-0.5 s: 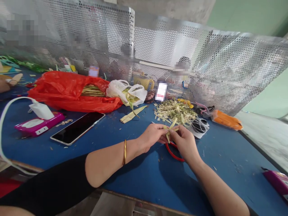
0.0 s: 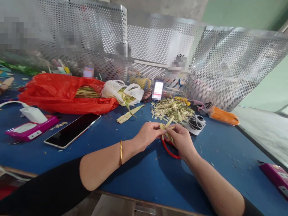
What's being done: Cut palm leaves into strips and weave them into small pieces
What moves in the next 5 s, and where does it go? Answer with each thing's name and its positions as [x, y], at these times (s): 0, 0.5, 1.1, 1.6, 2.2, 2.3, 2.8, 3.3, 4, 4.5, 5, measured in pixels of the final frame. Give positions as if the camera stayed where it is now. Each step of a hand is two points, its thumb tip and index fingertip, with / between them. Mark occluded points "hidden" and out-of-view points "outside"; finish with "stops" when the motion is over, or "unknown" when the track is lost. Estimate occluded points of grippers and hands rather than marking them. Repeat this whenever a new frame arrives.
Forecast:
woven palm-leaf star: [165, 128] [158, 124] [166, 131] [165, 129] [162, 125] [161, 125] [161, 124] [164, 127] [163, 131] [165, 133] [169, 140]
left hand: [168, 130]/[169, 130] [161, 126]/[163, 122] [167, 135]/[171, 135] [165, 131]/[165, 131] [164, 127]/[164, 129] [165, 127]/[164, 128] [163, 125]/[163, 124] [165, 128]/[164, 128] [166, 132]/[167, 131] [164, 135]/[168, 138] [168, 147]/[166, 148]
right hand: [165, 126]/[167, 129] [161, 135]/[156, 132] [169, 126]/[171, 131] [173, 121]/[172, 125] [166, 129]/[166, 131] [165, 130]/[165, 134] [165, 125]/[164, 129] [168, 125]/[166, 126] [165, 132]/[168, 136] [165, 126]/[168, 128] [167, 127]/[171, 134]

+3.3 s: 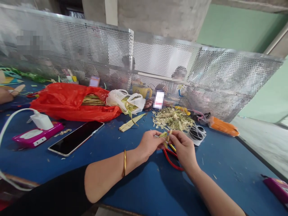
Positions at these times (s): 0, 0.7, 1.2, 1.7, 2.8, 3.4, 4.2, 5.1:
woven palm-leaf star: [165, 137] [165, 140] [166, 143] [170, 150] [166, 139] [168, 140] [166, 136] [163, 135]
left hand: [167, 138]/[166, 137] [167, 142]/[168, 141] [165, 144]/[169, 148] [170, 157]/[168, 158] [171, 140]/[166, 144] [171, 141]/[166, 144] [172, 138]/[168, 141] [169, 132]/[165, 137]
right hand: [170, 134]/[168, 136] [166, 141]/[170, 146] [166, 136]/[169, 138] [169, 136]/[173, 143] [170, 133]/[171, 139] [173, 133]/[173, 135] [160, 147]/[158, 148] [162, 146]/[160, 145]

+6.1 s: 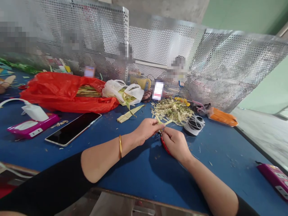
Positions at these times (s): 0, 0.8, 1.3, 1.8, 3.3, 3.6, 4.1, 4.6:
woven palm-leaf star: [162, 125] [164, 135] [165, 140] [164, 140] [166, 136] [169, 136] [161, 120] [163, 123]
left hand: [169, 125]/[160, 131] [172, 132]/[167, 139] [173, 140]/[171, 145] [172, 140]/[167, 143] [172, 135]/[168, 140] [173, 138]/[168, 145] [164, 120]/[166, 124] [167, 125]/[167, 125]
right hand: [163, 132]/[167, 141] [166, 127]/[165, 129] [165, 128]/[170, 134] [169, 125]/[169, 133] [170, 124]/[171, 130] [170, 123]/[173, 129] [174, 121]/[174, 128] [160, 130]/[162, 141]

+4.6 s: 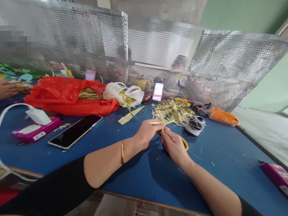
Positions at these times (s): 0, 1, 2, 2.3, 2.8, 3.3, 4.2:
woven palm-leaf star: [163, 124] [162, 127] [168, 135] [167, 136] [168, 137] [163, 123] [158, 121]
left hand: [167, 126]/[168, 126] [167, 125]/[166, 127] [174, 136]/[172, 139] [171, 140]/[169, 144] [174, 140]/[169, 147] [167, 120]/[166, 121] [164, 119]/[161, 120]
right hand: [161, 131]/[163, 142] [168, 127]/[170, 133] [170, 125]/[171, 133] [168, 129]/[166, 129] [170, 128]/[170, 133] [159, 135]/[162, 142] [174, 125]/[174, 127]

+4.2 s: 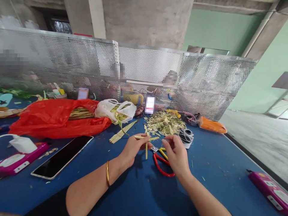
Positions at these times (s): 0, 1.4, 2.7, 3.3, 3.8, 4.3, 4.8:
woven palm-leaf star: [147, 139] [155, 139] [156, 149] [156, 147] [159, 148] [157, 144] [156, 146]
left hand: [152, 137]/[150, 137] [156, 144]/[158, 144] [158, 147]/[157, 153] [159, 146]/[157, 153] [160, 145]/[156, 154] [158, 141]/[155, 153] [156, 141]/[155, 148]
right hand: [162, 142]/[162, 143] [159, 141]/[159, 150] [159, 144]/[157, 149] [157, 146]/[155, 144] [153, 149]/[155, 149] [157, 143]/[155, 145] [157, 143]/[156, 146]

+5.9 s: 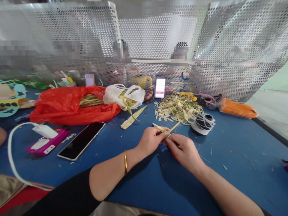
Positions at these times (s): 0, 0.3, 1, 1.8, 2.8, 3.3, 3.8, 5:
woven palm-leaf star: [167, 133] [170, 135] [161, 130] stops
white plastic bag: [124, 97] [124, 97] [124, 97] [127, 96] [127, 99] [126, 92] [125, 84] [122, 93]
bunch of palm-leaf pieces: [128, 101] [128, 101] [128, 101] [128, 101] [126, 97] [120, 86] [114, 73] [60, 43]
left hand: [171, 133]/[172, 133] [172, 134]/[175, 134] [136, 101]/[135, 98] [149, 100]/[149, 102] [126, 107]/[123, 101] unknown
right hand: [167, 139]/[170, 149] [172, 130]/[175, 137] [168, 139]/[165, 133] [169, 139]/[166, 131] [167, 139]/[165, 133] [166, 140]/[165, 134] stops

